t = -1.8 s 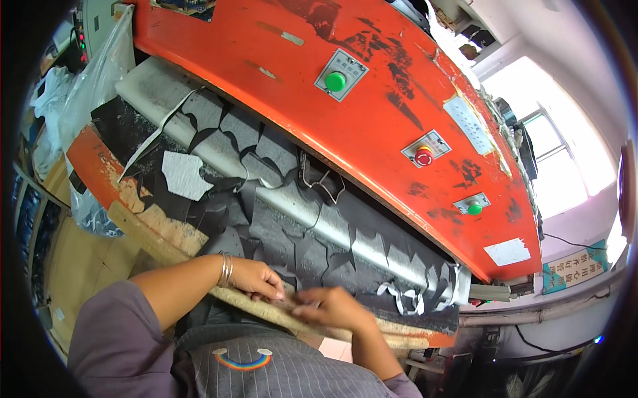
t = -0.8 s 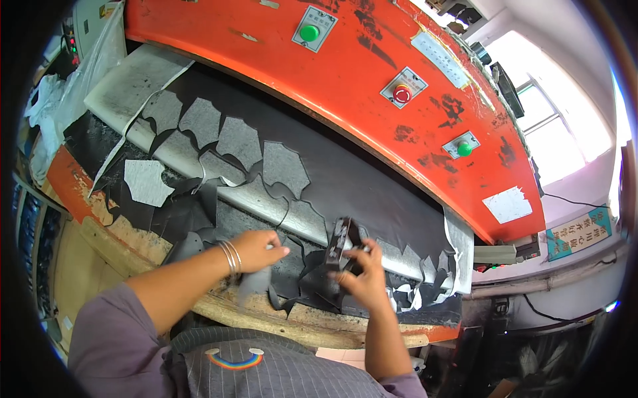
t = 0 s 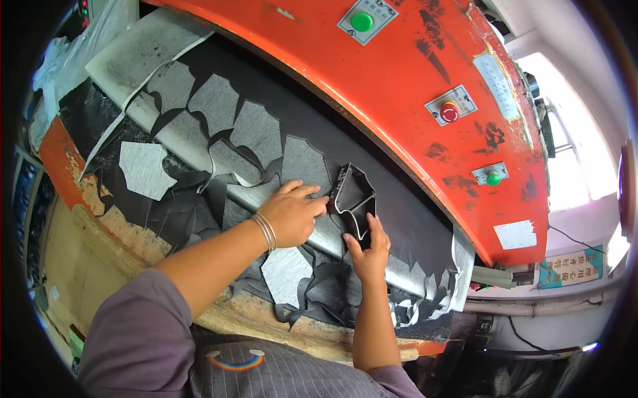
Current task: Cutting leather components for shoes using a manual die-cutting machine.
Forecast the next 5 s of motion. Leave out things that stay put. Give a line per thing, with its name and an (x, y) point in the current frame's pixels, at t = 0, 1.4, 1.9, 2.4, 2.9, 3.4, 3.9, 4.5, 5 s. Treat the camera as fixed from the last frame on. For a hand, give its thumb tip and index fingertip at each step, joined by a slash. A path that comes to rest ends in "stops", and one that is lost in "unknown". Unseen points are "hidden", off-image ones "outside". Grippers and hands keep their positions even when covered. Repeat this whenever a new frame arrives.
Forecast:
metal cutting die: (354, 199) (349, 196) (351, 186) (350, 196) (351, 198) (354, 185) (351, 193) (364, 196) (364, 196)
left hand: (311, 220)/(320, 210) (307, 216)/(317, 202) (306, 205)/(316, 194) (307, 215)/(315, 205) (311, 222)/(318, 208) (306, 204)/(315, 190) (304, 212)/(310, 202) (316, 189)/(316, 179) (363, 123)/(338, 128)
right hand: (346, 237)/(370, 216) (334, 232)/(374, 219) (338, 223)/(375, 209) (336, 236)/(377, 221) (338, 237)/(373, 222) (339, 223)/(384, 209) (336, 230)/(378, 216) (398, 224)/(430, 216) (489, 208)/(509, 212)

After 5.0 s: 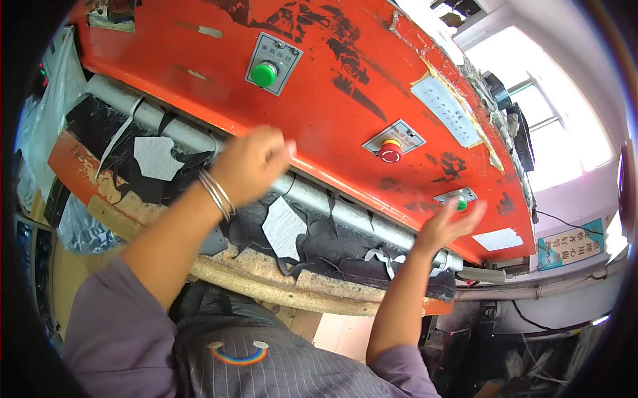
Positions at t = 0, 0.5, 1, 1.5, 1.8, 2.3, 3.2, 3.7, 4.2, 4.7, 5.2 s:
metal cutting die: (317, 207) (317, 207) (317, 207) (359, 265) (369, 220) (359, 212) (354, 208) (354, 209) (358, 208) (362, 207) (366, 206)
sliding cutting table with wooden handle: (284, 197) (281, 212) (275, 227) (275, 227) (275, 227) (275, 227) (275, 227) (275, 227) (275, 227) (300, 209) (318, 231)
cut leather piece: (284, 228) (284, 228) (284, 228) (284, 228) (284, 228) (284, 228) (284, 228) (284, 228) (284, 228) (263, 220) (269, 241)
cut leather piece: hidden hidden hidden (331, 259) (318, 229) (308, 253) (312, 264) (312, 264) (312, 264) (312, 264) (278, 246)
left hand: (290, 156)/(270, 164) (310, 277)/(298, 287) (301, 234)/(298, 233) (344, 241)/(340, 239) (333, 259)/(329, 248) (321, 270)/(314, 237) (326, 227)/(326, 196) (325, 226)/(325, 197) (275, 71)/(255, 84) (304, 219)/(285, 201) (259, 223)/(254, 208)
right hand: (445, 201)/(470, 201) (298, 311)/(305, 290) (311, 230)/(334, 203) (347, 286)/(343, 261) (359, 240)/(369, 219) (359, 241)/(385, 212) (357, 236)/(377, 218) (356, 236)/(377, 216) (485, 180)/(509, 181) (337, 316)/(344, 293) (337, 323)/(339, 306)

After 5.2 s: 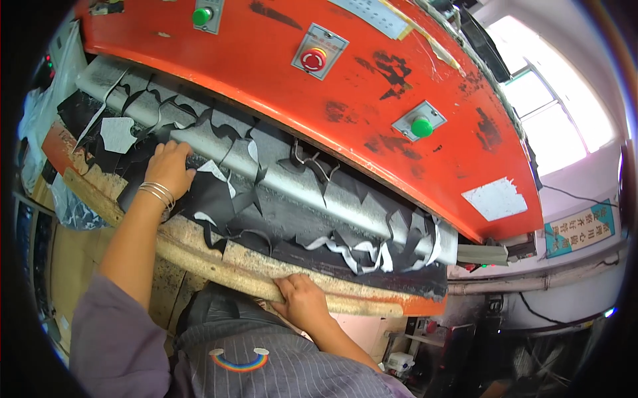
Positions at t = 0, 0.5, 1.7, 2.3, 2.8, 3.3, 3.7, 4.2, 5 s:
metal cutting die: (312, 161) (306, 164) (344, 182) (341, 190) (341, 180) (345, 182) (345, 183) (352, 178) (352, 178)
cut leather piece: (207, 197) hidden (200, 219) stops
cut leather piece: (212, 201) hidden (203, 221) stops
left hand: (191, 171)/(188, 155) (291, 137)/(288, 145) (284, 269)/(281, 249) (295, 228)/(290, 216) (313, 201)/(314, 174) (309, 187)/(315, 155) (311, 188)/(317, 161) (300, 177)/(302, 153) (298, 251)/(292, 251)
right hand: (273, 302)/(276, 280) (299, 193)/(314, 167) (347, 204)/(359, 180) (353, 179)/(352, 176) (357, 201)/(367, 188) (345, 213)/(368, 190) (345, 214)/(368, 193) (347, 215)/(375, 194) (311, 291)/(318, 269)

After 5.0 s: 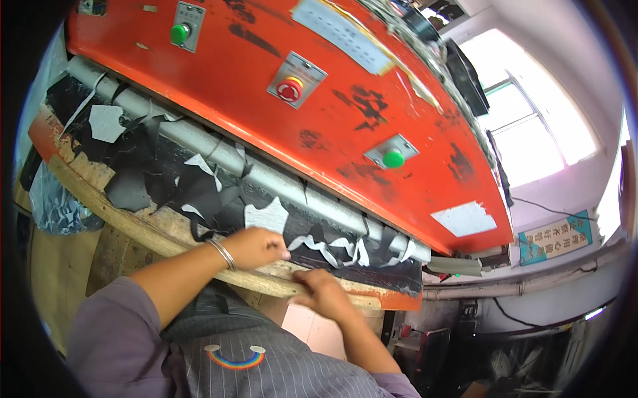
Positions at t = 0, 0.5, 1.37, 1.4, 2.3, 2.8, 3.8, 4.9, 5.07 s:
metal cutting die: (333, 187) (333, 187) (390, 258) (389, 257) (364, 216) (354, 202) (354, 206) hidden hidden
sliding cutting table with wooden handle: (244, 194) (265, 198) (266, 223) (266, 223) (266, 223) (266, 223) (266, 223) (280, 185) (281, 180)
cut leather piece: hidden hidden (349, 238) (348, 237) (322, 267) (322, 267) (322, 267) (332, 224) (331, 226)
left hand: (282, 254)/(277, 254) (300, 277)/(289, 283) (351, 258)/(353, 233) (351, 257)/(353, 231) (335, 214)/(339, 191) (330, 220)/(332, 193) (326, 212)/(326, 185) (327, 219)/(313, 210) (325, 223)/(317, 213)
right hand: (294, 293)/(301, 273) (303, 306)/(302, 284) (387, 253)/(383, 257) (387, 253)/(386, 258) (377, 221)/(379, 222) (362, 221)/(374, 207) (356, 235)/(381, 211) (323, 291)/(332, 271) (325, 293)/(333, 274)

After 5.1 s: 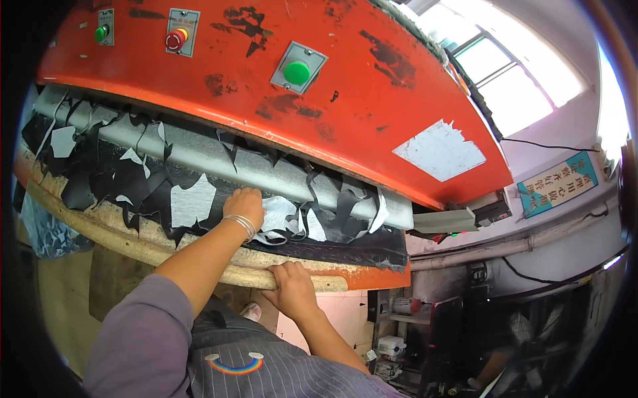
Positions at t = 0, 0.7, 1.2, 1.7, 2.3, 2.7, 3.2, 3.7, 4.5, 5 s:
metal cutting die: hidden (298, 180) (341, 180) (338, 190) (335, 186) (339, 192) (337, 186) stops
sliding cutting table with wooden handle: (204, 171) (220, 226) stops
cut leather piece: (274, 213) (193, 252) stops
cut leather piece: hidden hidden (319, 240) (304, 279) stops
left hand: (262, 212)/(252, 201) (292, 174)/(276, 167) (319, 246)/(316, 237) (309, 221)/(301, 192) (309, 203)/(306, 173) (308, 207)/(300, 176) (309, 208)/(305, 177) (309, 211)/(310, 181) stops
right hand: (267, 293)/(272, 271) (296, 207)/(309, 190) (333, 197)/(344, 192) (328, 226)/(365, 195) (346, 192)/(355, 169) (350, 179)/(349, 177) (343, 206)/(358, 190) (331, 226)/(357, 189) (333, 226)/(362, 187) (333, 225)/(362, 185)

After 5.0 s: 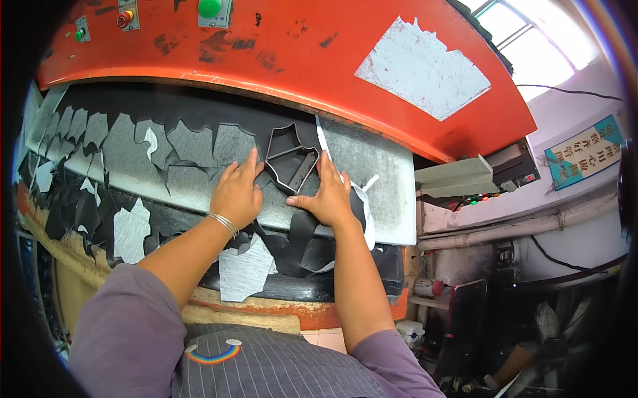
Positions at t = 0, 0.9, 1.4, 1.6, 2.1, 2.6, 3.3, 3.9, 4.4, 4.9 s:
metal cutting die: (291, 159) hidden hidden hidden (282, 164) (307, 211) hidden hidden hidden hidden
sliding cutting table with wooden handle: (169, 204) (169, 204) (169, 169) (181, 172) (165, 201) stops
cut leather piece: (44, 176) (44, 176) (44, 176) (44, 176) (44, 176) (44, 176) (44, 176) (44, 176) (50, 181) (42, 282)
cut leather piece: (86, 212) (86, 212) (86, 212) (86, 212) (86, 212) (86, 212) (98, 235) (49, 196) (55, 198) (44, 286)
cut leather piece: (88, 214) (88, 214) (88, 214) (88, 214) (88, 214) (88, 214) (98, 229) (49, 192) (55, 194) (45, 286)
cut leather piece: (130, 231) (130, 231) (130, 231) (130, 231) (130, 231) (130, 231) (135, 254) (144, 256) (62, 229) (45, 250)
cut leather piece: (134, 229) (134, 229) (134, 229) (134, 229) (134, 229) (134, 229) (137, 251) (148, 256) (63, 229) (46, 249)
cut leather piece: (245, 270) (245, 270) (245, 270) (250, 237) (230, 267) (129, 238) (134, 254) (142, 256) (60, 230) (43, 252)
cut leather piece: hidden hidden hidden hidden hidden (293, 234) (133, 256) (147, 256) (58, 230) (39, 256)
left hand: (254, 188)/(252, 150) (61, 74)/(54, 71) (210, 214)/(210, 198) (240, 238)/(235, 214) (223, 263)/(226, 249) (296, 216)/(296, 206) (96, 223)/(83, 206) (48, 186)/(47, 184) (51, 189)/(49, 185) unknown
right hand: (288, 205)/(329, 154) (156, 54)/(182, 37) (211, 302)/(220, 274) (220, 301)/(227, 279) (275, 200)/(308, 176) (306, 202)/(294, 195) (149, 268)/(134, 238) (147, 265)/(153, 239) (58, 234)/(59, 219) (53, 256)/(44, 237)

